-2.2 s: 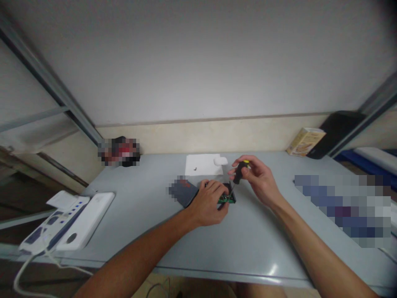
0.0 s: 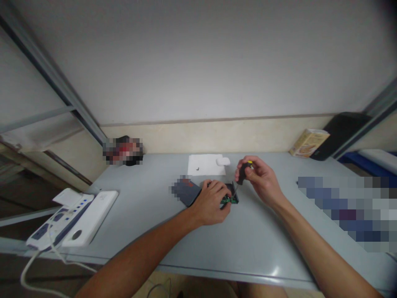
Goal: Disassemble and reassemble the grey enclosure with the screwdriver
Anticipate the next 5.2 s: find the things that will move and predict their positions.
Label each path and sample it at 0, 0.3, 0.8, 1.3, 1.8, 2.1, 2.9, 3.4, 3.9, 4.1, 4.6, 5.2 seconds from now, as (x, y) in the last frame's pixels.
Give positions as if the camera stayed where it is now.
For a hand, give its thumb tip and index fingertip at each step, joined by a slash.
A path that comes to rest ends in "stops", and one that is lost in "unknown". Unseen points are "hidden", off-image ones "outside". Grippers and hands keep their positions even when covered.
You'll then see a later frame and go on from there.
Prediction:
black and yellow screwdriver: (242, 175) (242, 174) (244, 174) (250, 164) (241, 165) (239, 169) (234, 174) (231, 176) (217, 173) (220, 176) stops
left hand: (229, 203)/(231, 199) (229, 203)/(231, 199) (229, 203)/(231, 199) (213, 172)/(213, 174) (205, 166)/(205, 167) (213, 168)/(213, 167) (218, 206)/(220, 185) (217, 205)/(221, 188) (218, 203)/(219, 186) (217, 181)/(219, 178) (222, 180)/(218, 177) (220, 178)/(220, 178)
right hand: (245, 168)/(243, 163) (245, 168)/(245, 163) (249, 165)/(248, 161) (261, 155)/(263, 153) (250, 158)/(252, 156) (245, 162)/(246, 158) (236, 169)/(237, 164) (234, 172)/(234, 165) (218, 164)/(211, 166) (220, 169)/(217, 169) (217, 172)/(212, 170) (224, 166)/(216, 169)

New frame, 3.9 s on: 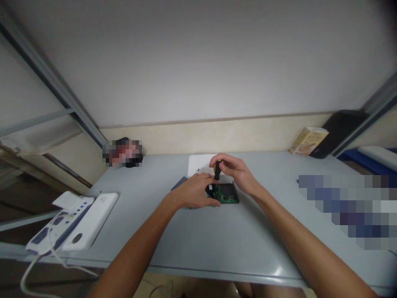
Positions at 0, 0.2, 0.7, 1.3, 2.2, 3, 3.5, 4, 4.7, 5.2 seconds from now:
left hand: (220, 203)/(220, 186) (217, 180)/(219, 178) (223, 180)/(219, 177) (221, 178)/(220, 178) (219, 207)/(222, 187) (219, 204)/(221, 188) stops
right hand: (219, 163)/(212, 166) (220, 169)/(217, 169) (217, 171)/(212, 170) (224, 165)/(216, 169) (228, 162)/(223, 164) (226, 164)/(223, 164) (226, 163)/(220, 160) (228, 161)/(220, 164) (227, 161)/(220, 160) (225, 164)/(221, 166)

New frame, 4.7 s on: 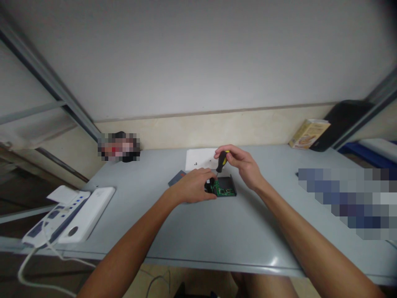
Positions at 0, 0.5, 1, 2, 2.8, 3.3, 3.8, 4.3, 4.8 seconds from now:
right hand: (225, 153)/(217, 153) (222, 156)/(218, 159) (222, 156)/(217, 155) (217, 160)/(214, 157) (230, 149)/(224, 157) (233, 143)/(222, 153) (228, 148)/(222, 151) (222, 152)/(217, 159) (222, 154)/(221, 156)

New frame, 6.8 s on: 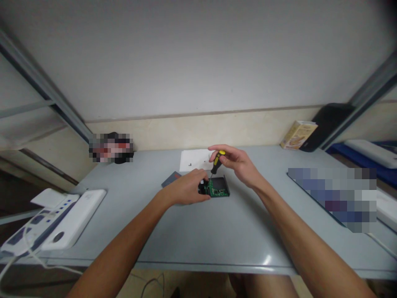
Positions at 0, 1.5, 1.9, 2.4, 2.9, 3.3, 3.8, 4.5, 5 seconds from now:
right hand: (218, 156)/(209, 153) (219, 156)/(212, 151) (219, 155)/(214, 152) (212, 161)/(213, 158) (222, 155)/(214, 151) (219, 157)/(214, 155) (216, 159)/(213, 154) (213, 161)/(213, 152) (213, 162)/(212, 153)

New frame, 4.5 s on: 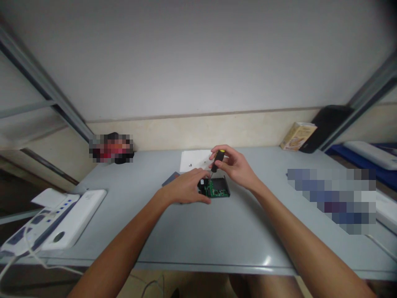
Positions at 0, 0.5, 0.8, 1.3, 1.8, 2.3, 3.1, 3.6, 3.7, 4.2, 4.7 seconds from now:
black and yellow screwdriver: (216, 166) (215, 166) (215, 166) (215, 166) (215, 166) (215, 166) (214, 166) (215, 166) (217, 165) (223, 158) (234, 153)
left hand: (209, 203)/(211, 180) (209, 200)/(210, 180) (209, 205)/(212, 182) (207, 201)/(212, 182) (208, 201)/(212, 182) (206, 195)/(210, 184) (204, 189)/(210, 183) (203, 185)/(210, 182) (203, 185)/(210, 182) (207, 185)/(209, 182) (202, 168)/(201, 169)
right hand: (213, 163)/(213, 153) (213, 164)/(213, 154) (214, 163)/(212, 154) (214, 164)/(212, 154) (214, 164)/(212, 155) (214, 163)/(213, 154) (213, 164)/(212, 155) (214, 164)/(213, 155) (215, 163)/(214, 154) (224, 153)/(226, 146) (236, 145)/(239, 139)

